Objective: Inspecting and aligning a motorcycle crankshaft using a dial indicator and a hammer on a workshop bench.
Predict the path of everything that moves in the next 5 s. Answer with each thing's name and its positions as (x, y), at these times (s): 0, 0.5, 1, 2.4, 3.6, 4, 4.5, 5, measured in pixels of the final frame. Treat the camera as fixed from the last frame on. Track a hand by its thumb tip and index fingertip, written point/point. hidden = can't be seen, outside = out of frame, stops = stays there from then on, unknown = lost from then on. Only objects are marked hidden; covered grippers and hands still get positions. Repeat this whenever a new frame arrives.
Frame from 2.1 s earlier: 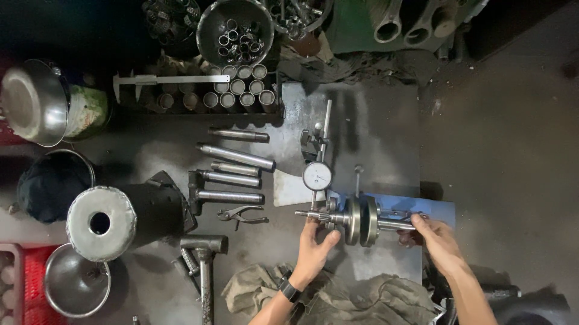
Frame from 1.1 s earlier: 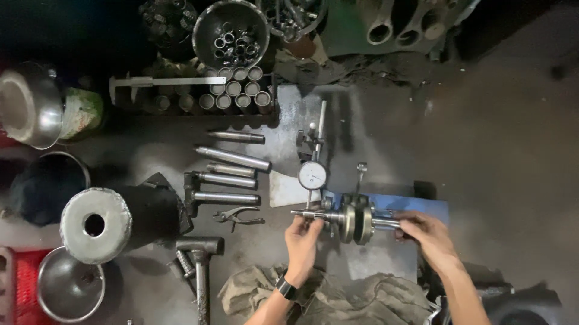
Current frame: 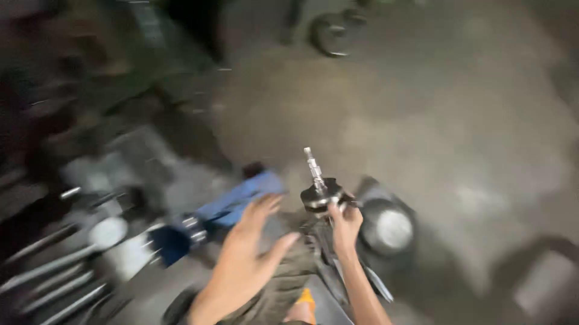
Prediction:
steel motorcycle crankshaft with connecting rod: (322, 196) outside (393, 212) (231, 216) (240, 221) stops
left hand: (293, 240)/(275, 198) (293, 244)/(291, 217) (296, 232)/(292, 214) (211, 244)/(209, 239) (222, 247)/(218, 239) (221, 247)/(216, 239) (221, 247)/(215, 237) (223, 247)/(222, 243)
right hand: (337, 209)/(347, 195) outside (385, 215)/(396, 193) (252, 208)/(248, 194) (276, 192)/(276, 196) (278, 195)/(281, 201) (279, 205)/(276, 196) (279, 188)/(280, 199)

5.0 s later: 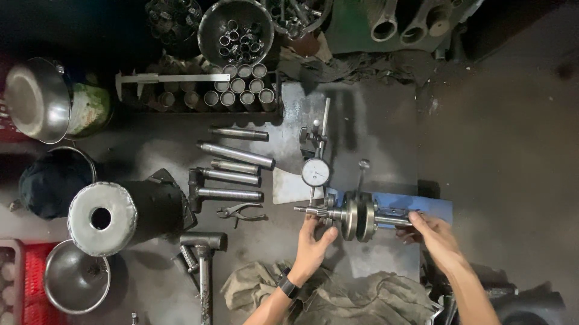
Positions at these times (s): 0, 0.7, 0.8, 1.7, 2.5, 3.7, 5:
left hand: (334, 230)/(329, 221) (333, 230)/(329, 215) (332, 229)/(330, 215) (301, 159)/(302, 126) (312, 159)/(302, 124) (309, 157)/(302, 125) (314, 221)/(313, 220)
right hand: (412, 215)/(402, 222) (408, 216)/(399, 215) (409, 215)/(400, 219) (422, 215)/(409, 211) (412, 219)/(404, 230) (415, 220)/(403, 225) (399, 223)/(392, 214)

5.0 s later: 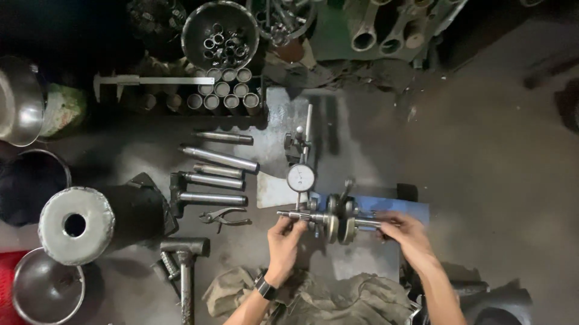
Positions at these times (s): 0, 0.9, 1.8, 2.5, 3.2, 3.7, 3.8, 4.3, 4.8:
steel motorcycle crankshaft with connecting rod: (341, 219) (405, 239) outside (428, 254) (345, 214) (345, 216) stops
left hand: (303, 224)/(303, 223) (423, 223)/(429, 200) (447, 302)/(458, 283) (354, 240)/(358, 230) (307, 217)/(307, 218) (319, 230)/(311, 209) (322, 233)/(313, 212) (324, 234)/(318, 217) (323, 234)/(317, 219)
right hand: (385, 223)/(379, 215) (401, 257)/(397, 219) outside (439, 286)/(462, 221) (375, 225)/(377, 210) (384, 224)/(386, 202) (394, 218)/(393, 210) (391, 224)/(387, 227) (392, 221)/(386, 225)

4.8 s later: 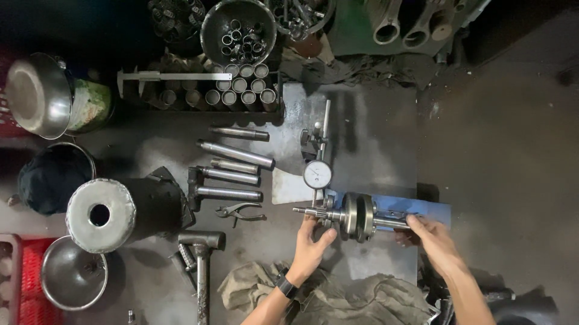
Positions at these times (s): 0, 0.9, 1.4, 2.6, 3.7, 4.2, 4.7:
right hand: (407, 220)/(401, 224) (405, 225)/(401, 214) (410, 215)/(400, 220) (403, 224)/(400, 215) (400, 231)/(399, 216) (407, 217)/(399, 223) (401, 227)/(399, 222)

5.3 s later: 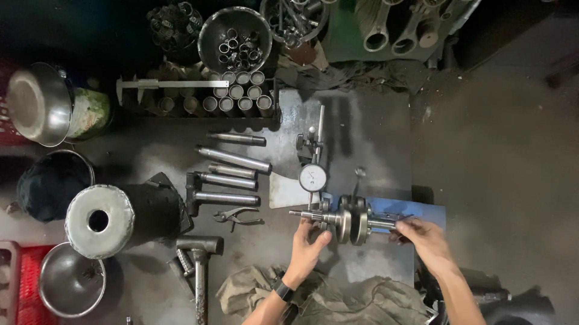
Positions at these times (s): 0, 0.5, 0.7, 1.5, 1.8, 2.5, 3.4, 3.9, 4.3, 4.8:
steel motorcycle crankshaft with connecting rod: (352, 221) (345, 217) (346, 217) (217, 265) (118, 305) (111, 296) (120, 296) (188, 284) (259, 280) (373, 225)
small hammer with dark head and steel handle: (214, 197) (214, 197) (214, 197) (214, 197) (218, 194) (118, 283) (169, 224) (219, 216) (216, 204) (216, 204)
left hand: (329, 234)/(325, 221) (309, 217)/(312, 217) (309, 222)/(310, 228) (200, 292)/(213, 282) outside/(125, 323) (95, 317)/(113, 302) (111, 319)/(126, 309) (168, 315)/(178, 297) (225, 270)/(248, 255) (316, 226)/(321, 213)
right hand: (401, 223)/(394, 227) (368, 196)/(369, 183) (358, 213)/(365, 187) (225, 241)/(221, 216) (222, 209)/(218, 197) (100, 318)/(76, 295) (129, 279)/(133, 246) (214, 224)/(208, 203) (300, 269)/(285, 253) (415, 245)/(429, 237)

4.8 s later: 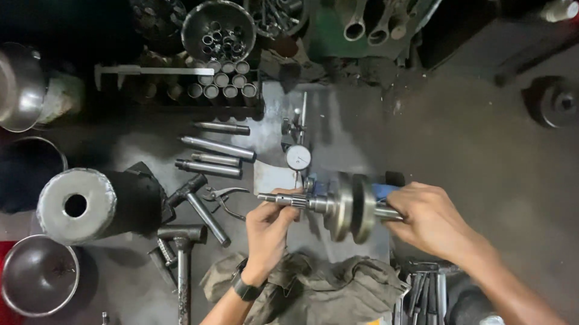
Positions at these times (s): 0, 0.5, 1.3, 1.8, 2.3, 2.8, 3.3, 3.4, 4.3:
steel motorcycle crankshaft with connecting rod: (350, 208) (338, 199) (333, 194) stops
left hand: (296, 212)/(301, 200) (302, 204)/(300, 209) (311, 207)/(304, 194) stops
right hand: (389, 224)/(401, 215) (369, 208)/(375, 201) (377, 193)/(371, 194) (374, 199)/(370, 203) (376, 199)/(372, 206) (379, 193)/(369, 194) (373, 200)/(370, 201) (372, 203)/(370, 200) (380, 191)/(370, 198)

